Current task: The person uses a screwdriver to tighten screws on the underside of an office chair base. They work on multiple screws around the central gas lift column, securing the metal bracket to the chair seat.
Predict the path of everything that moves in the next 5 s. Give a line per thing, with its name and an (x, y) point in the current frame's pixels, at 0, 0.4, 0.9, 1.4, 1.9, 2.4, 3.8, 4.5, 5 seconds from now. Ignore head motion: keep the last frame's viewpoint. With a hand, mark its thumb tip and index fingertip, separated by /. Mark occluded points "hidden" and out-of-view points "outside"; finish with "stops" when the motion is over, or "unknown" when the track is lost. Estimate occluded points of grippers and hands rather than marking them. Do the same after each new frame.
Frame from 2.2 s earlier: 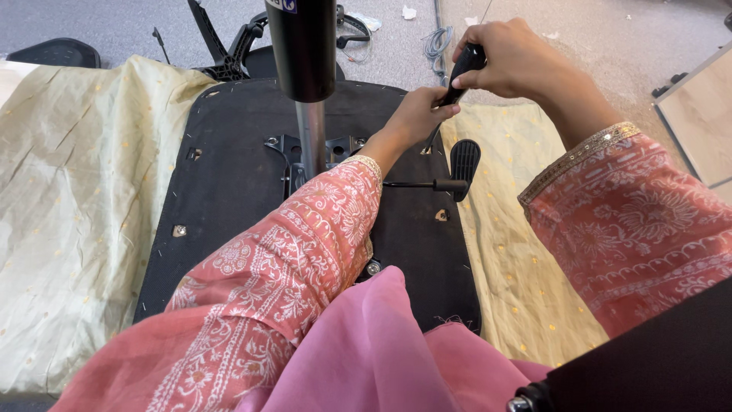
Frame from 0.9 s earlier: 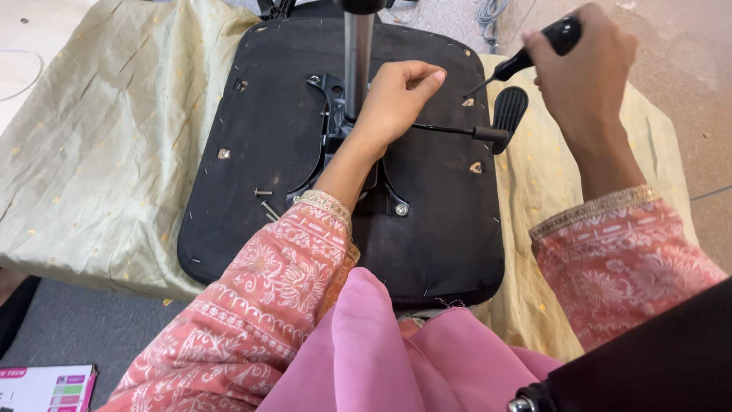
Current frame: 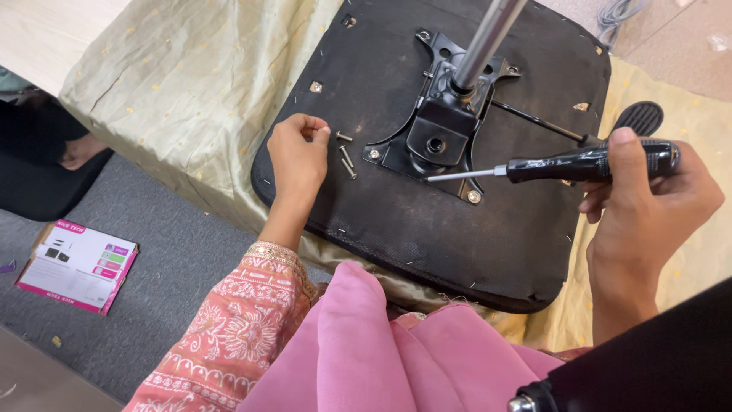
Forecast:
black-handled screwdriver: (551, 167) (522, 178) (529, 190) (566, 186) (624, 179) (706, 166) (725, 165) outside outside
silver screw: (344, 137) (344, 137) (341, 136) (333, 120) (416, 110) (560, 69) hidden hidden (543, 59)
left hand: (325, 124)/(322, 123) (332, 144)/(329, 125) (337, 138)/(332, 131) (333, 124)/(328, 126) (414, 101)/(413, 97) (571, 52)/(572, 49) (516, 63)/(522, 59) (514, 60)/(520, 43) (460, 45)/(453, 74)
right hand: (623, 132)/(618, 158) (578, 144)/(576, 158) (582, 160)/(584, 177) (614, 160)/(621, 171) (679, 156)/(697, 167) outside outside outside outside

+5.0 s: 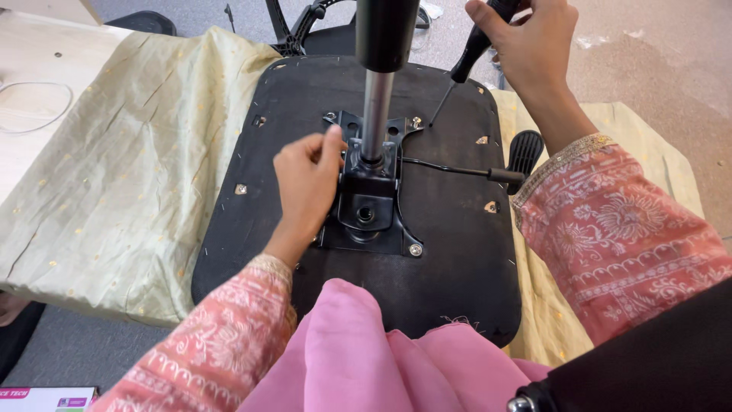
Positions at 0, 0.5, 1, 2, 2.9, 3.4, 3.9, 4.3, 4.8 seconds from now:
black-handled screwdriver: (469, 57) (441, 48) (442, 45) (439, 46) (442, 50) (444, 39) (442, 37) stops
left hand: (336, 129)/(343, 150) (394, 33)/(398, 35) (442, 38)/(443, 32) (436, 43)/(437, 38) (436, 51)/(436, 45) stops
right hand: (479, 6)/(494, 2) (439, 7)/(456, 7) (441, 0)/(454, 4) (438, 4)/outside (431, 13)/(459, 6) (434, 2)/(466, 3) (450, 10)/outside (448, 19)/outside (449, 17)/outside

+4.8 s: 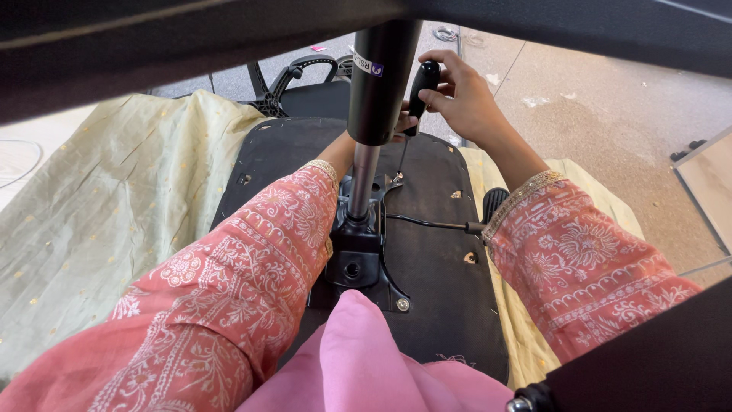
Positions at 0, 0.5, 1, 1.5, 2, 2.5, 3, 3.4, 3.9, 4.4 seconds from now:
black-handled screwdriver: (415, 112) (414, 115) (418, 117) (427, 116) stops
left hand: (417, 120)/(415, 110) (417, 123)/(415, 116) (382, 159)/(380, 145) (390, 177)/(392, 166) (396, 176)/(395, 173) stops
right hand: (422, 95)/(420, 61) (421, 97)/(420, 66) (428, 98)/(431, 68) (439, 98)/(443, 67) (441, 100)/(445, 71) (446, 94)/(451, 65) (441, 98)/(445, 69) stops

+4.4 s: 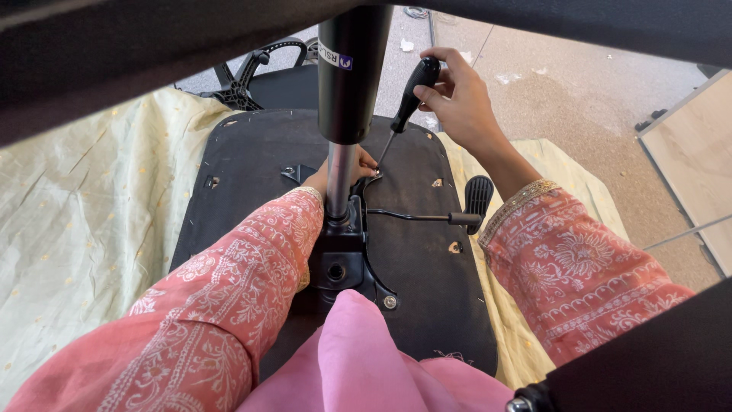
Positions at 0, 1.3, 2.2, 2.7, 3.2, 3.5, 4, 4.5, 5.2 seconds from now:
black-handled screwdriver: (405, 110) (402, 112) (401, 114) (400, 108) (396, 114) (396, 110) (393, 113) (394, 108) (388, 108)
left hand: (374, 172)/(375, 164) (373, 171)/(375, 164) (296, 107)/(305, 132) (421, 137)/(393, 94) (407, 120)/(389, 102) (405, 117)/(387, 94) (410, 115)/(390, 95) (413, 112)/(390, 96) (405, 108)/(393, 97)
right hand: (418, 89)/(423, 58) (412, 91)/(418, 60) (393, 94)/(409, 68) (397, 79)/(402, 65) (395, 81)/(397, 68) (388, 88)/(400, 75) (388, 96)/(395, 71) (397, 91)/(417, 80) (402, 90)/(389, 68)

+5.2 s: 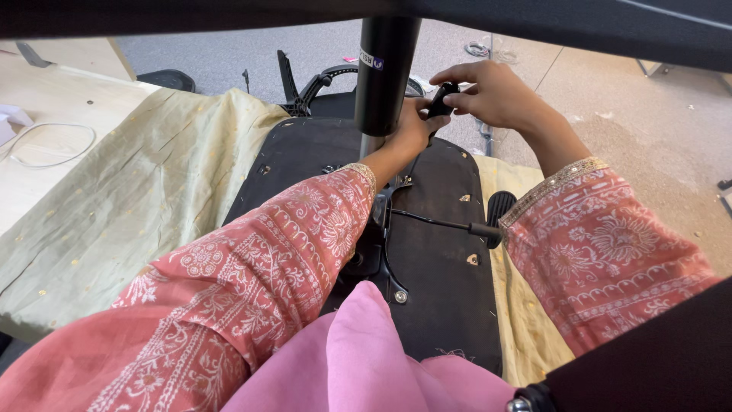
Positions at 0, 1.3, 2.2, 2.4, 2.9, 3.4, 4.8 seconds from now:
left hand: (449, 121)/(438, 109) (449, 121)/(437, 110) (450, 118)/(436, 110) (450, 121)/(436, 111) (444, 119)/(430, 109) (444, 126)/(433, 119) (442, 132)/(432, 126)
right hand: (446, 100)/(436, 80) (437, 95)/(447, 84) (438, 98)/(454, 85) (429, 91)/(460, 94) (443, 94)/(435, 75) (435, 91)/(461, 82) (437, 97)/(466, 94)

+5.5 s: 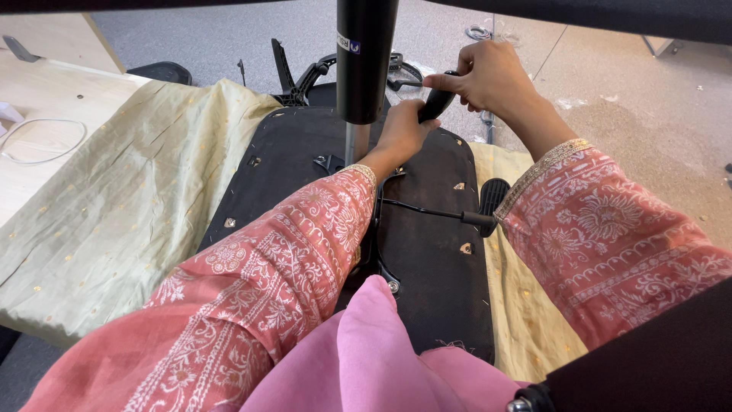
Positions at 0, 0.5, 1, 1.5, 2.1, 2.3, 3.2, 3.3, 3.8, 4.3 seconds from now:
right hand: (431, 85)/(463, 87) (437, 88)/(447, 76) (434, 91)/(431, 67) (425, 82)/(455, 86) (433, 86)/(442, 74) (428, 86)/(460, 88) (435, 90)/(431, 66) (437, 90)/(432, 72) (424, 84)/(451, 78) (429, 80)/(455, 76)

